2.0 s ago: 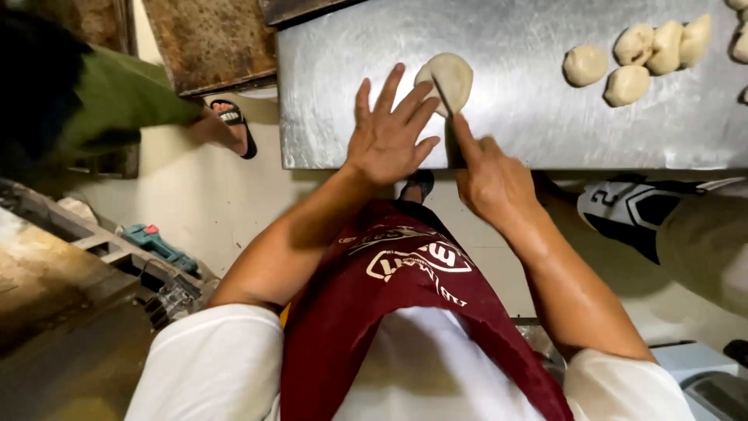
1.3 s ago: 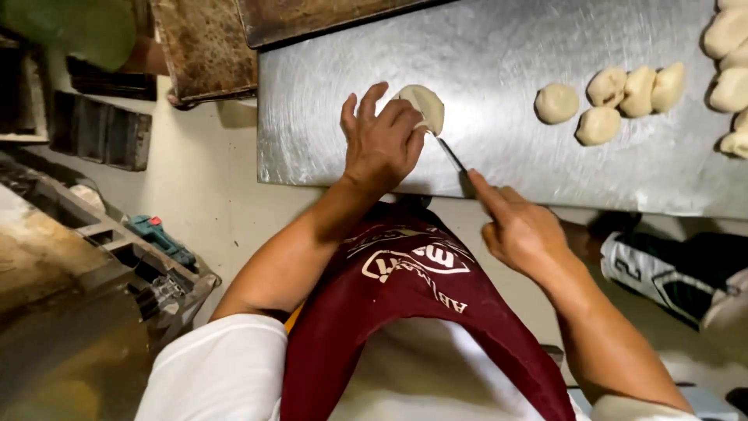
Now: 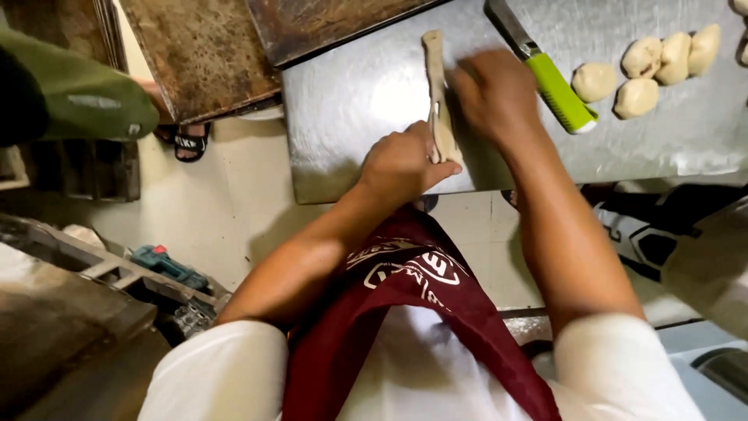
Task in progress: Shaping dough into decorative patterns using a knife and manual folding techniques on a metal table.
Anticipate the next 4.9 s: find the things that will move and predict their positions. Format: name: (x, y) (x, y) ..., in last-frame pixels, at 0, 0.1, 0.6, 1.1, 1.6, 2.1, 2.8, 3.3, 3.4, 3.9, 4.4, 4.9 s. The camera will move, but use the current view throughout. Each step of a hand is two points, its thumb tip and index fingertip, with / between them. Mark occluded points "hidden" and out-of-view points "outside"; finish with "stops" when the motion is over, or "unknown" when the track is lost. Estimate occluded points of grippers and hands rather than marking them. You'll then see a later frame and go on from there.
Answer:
green-handled knife: (542, 68) (542, 68) (542, 68) (542, 68) (542, 68) (542, 68) (542, 68) (541, 62) (547, 96) (484, 159) (500, 183) (522, 188)
filled dough piece: (439, 103) (439, 101) (463, 146) outside outside hidden hidden hidden hidden hidden hidden hidden
filled dough piece: (594, 81) (594, 81) (594, 81) (594, 81) (608, 78) (623, 75) (439, 128) (469, 120) (477, 125) stops
left hand: (458, 169)/(425, 149) (457, 156)/(423, 139) (462, 147)/(454, 125) outside outside (509, 47)/outside (481, 170)/(477, 137) (506, 179)/(480, 113) (500, 168)/(494, 108) (456, 155)/(462, 143) (454, 151)/(450, 137) (482, 143)/(471, 139)
right hand: (456, 71)/(473, 87) (423, 51)/(430, 9) (483, 148)/(480, 132) (522, 4)/outside outside (628, 78)/(632, 59) (418, 92)/(427, 91) (565, 95)/(567, 52) (555, 121)/(562, 69) (496, 203)/(485, 146) (527, 237)/(506, 181) (540, 233)/(523, 178)

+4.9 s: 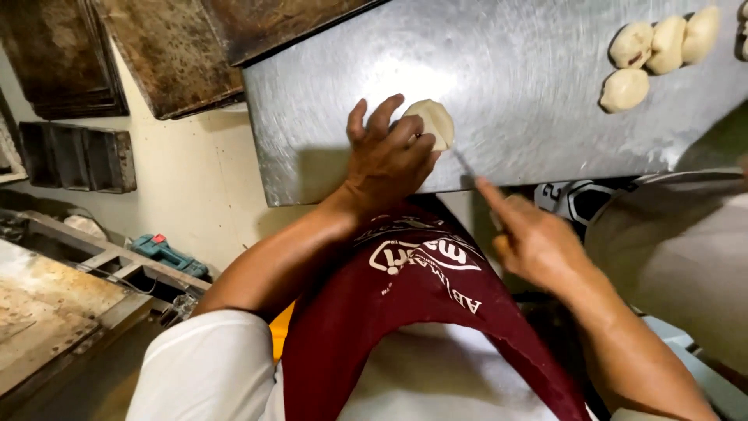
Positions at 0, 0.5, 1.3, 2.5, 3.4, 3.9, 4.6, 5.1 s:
green-handled knife: (482, 193) (511, 106) stops
filled dough piece: (429, 124) (436, 115) (404, 113) (436, 130) outside outside stops
filled dough piece: (700, 34) (700, 34) (700, 34) (700, 34) (700, 34) (692, 59) outside outside
left hand: (436, 148)/(422, 145) (430, 103)/(421, 103) (400, 153)/(391, 144) (429, 126)/(422, 96) (233, 30)/outside (371, 115)/(354, 54) (292, 198)/(271, 166) (385, 193)/(373, 162)
right hand: (497, 241)/(480, 184) (450, 141)/(444, 104) (438, 143)/(438, 139) (452, 143)/(449, 120) outside (684, 72)/(706, 34) outside outside

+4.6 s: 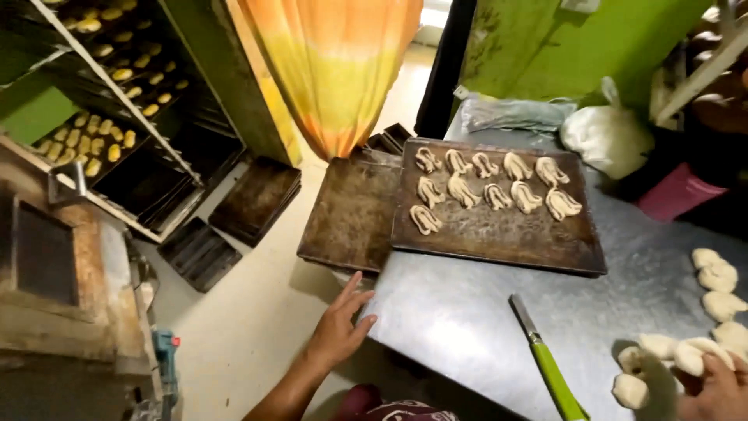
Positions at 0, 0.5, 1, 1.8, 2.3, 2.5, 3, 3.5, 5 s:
green-handled knife: (545, 360) (545, 360) (545, 360) (539, 335) outside (536, 396) (494, 354) (498, 345) (556, 325)
filled dough piece: (701, 355) (681, 313) (469, 319) (483, 324) (477, 325) (477, 325) (481, 326) (481, 323) (479, 336)
left hand: (373, 317)/(373, 293) (432, 348)/(434, 323) (499, 365)/(497, 337) (516, 373)/(497, 318) (460, 351)/(449, 319) (457, 349)/(449, 321) (485, 364)/(477, 344) (498, 356)/(488, 338) (484, 380)/(462, 366)
right hand: (703, 357)/(718, 354) (691, 320)/(704, 303) (486, 313)/(482, 285) (548, 370)/(548, 333) outside/(505, 396) (539, 411)/(527, 359) (501, 376)/(488, 338) (507, 367)/(492, 327) (462, 302)/(455, 284)

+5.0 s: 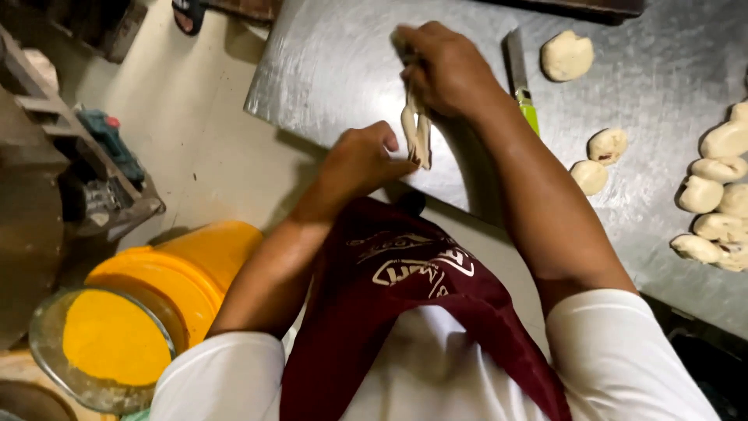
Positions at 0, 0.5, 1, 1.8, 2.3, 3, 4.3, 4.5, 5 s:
green-handled knife: (524, 99) (524, 99) (524, 99) (524, 99) (524, 99) (524, 99) (437, 128) (463, 185) (533, 108)
filled dough piece: (416, 119) (431, 147) outside outside hidden hidden hidden hidden hidden
filled dough piece: (567, 56) (567, 56) (567, 56) (574, 52) (517, 63) (426, 109) (433, 104) (433, 116) (431, 95)
left hand: (416, 173)/(393, 156) (440, 152)/(426, 126) outside (439, 18)/outside (381, 145)/(369, 108) (441, 191)/(448, 138) (431, 168)/(429, 124) (436, 142)/(427, 127) (430, 92)/(397, 73)
right hand: (404, 68)/(395, 37) (454, 154)/(455, 142) (452, 33)/(462, 9) (589, 61)/(597, 51) (500, 87)/(534, 61) (409, 49)/(408, 34) (441, 177)/(441, 117) (476, 234)/(466, 179) (470, 140)/(461, 135)

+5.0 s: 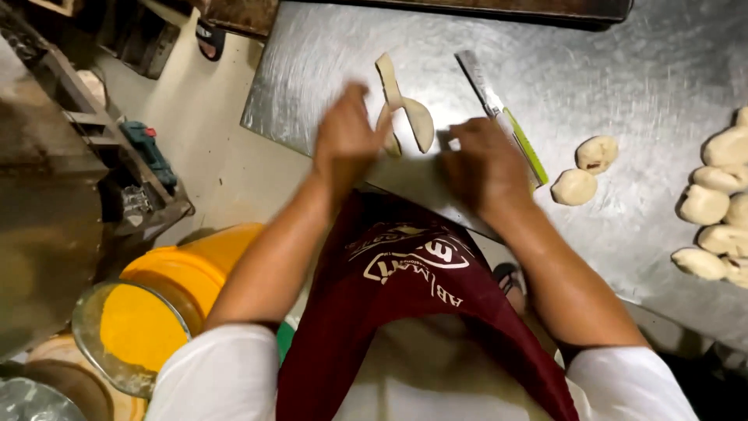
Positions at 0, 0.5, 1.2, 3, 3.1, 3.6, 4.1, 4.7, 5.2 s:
green-handled knife: (505, 120) (505, 120) (505, 120) (505, 120) (505, 120) (505, 120) (486, 158) (474, 291) (410, 159)
filled dough piece: (403, 108) (388, 114) (400, 149) hidden hidden hidden hidden hidden hidden
filled dough piece: (596, 153) (596, 153) (596, 153) (407, 132) (408, 129) (407, 140) (412, 141) (412, 141) (409, 135)
left hand: (394, 106)/(368, 88) (385, 159)/(378, 149) (396, 148)/(391, 132) (379, 154)/(377, 124) (405, 173)/(406, 146) (422, 209)/(430, 156) (409, 193)/(402, 128) (363, 166)/(365, 139) (394, 179)/(406, 143)
right hand: (442, 151)/(436, 145) (392, 163)/(398, 157) (417, 162)/(419, 153) (416, 145)/(424, 126) (421, 134)/(429, 125) (377, 95)/(385, 73) (471, 193)/(489, 133) (444, 285)/(468, 255) (406, 194)/(413, 147)

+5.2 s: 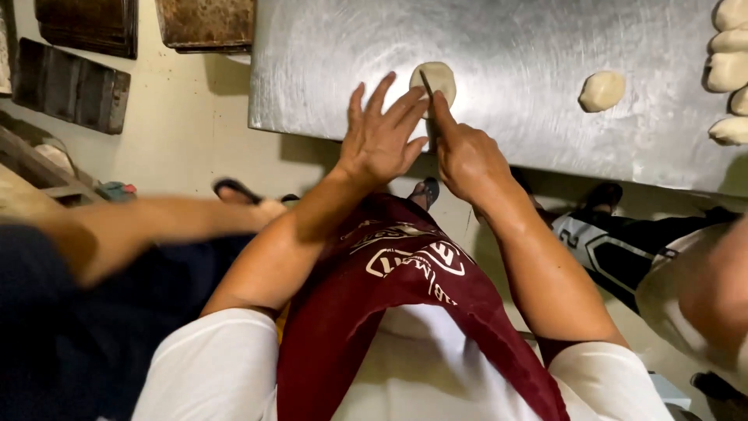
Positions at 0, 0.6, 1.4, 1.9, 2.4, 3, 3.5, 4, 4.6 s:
green-handled knife: (435, 115) (465, 142) (534, 47) stops
filled dough piece: (434, 85) (441, 89) (433, 56) (438, 69) (454, 89) outside outside outside hidden
filled dough piece: (602, 91) (602, 91) (602, 91) (602, 91) (602, 91) (602, 91) (602, 91) (605, 90) (402, 66)
left hand: (425, 138)/(426, 98) (446, 115)/(436, 101) (426, 106)/(412, 87) (434, 133)/(427, 110) (445, 98)/(442, 91) outside outside outside (398, 125)/(390, 82)
right hand: (445, 147)/(440, 97) (480, 171)/(468, 118) (458, 96)/(457, 81) (452, 122)/(453, 115) (466, 84)/(466, 79) (466, 27)/(474, 6) outside (607, 99)/(621, 98) (426, 80)/(412, 48)

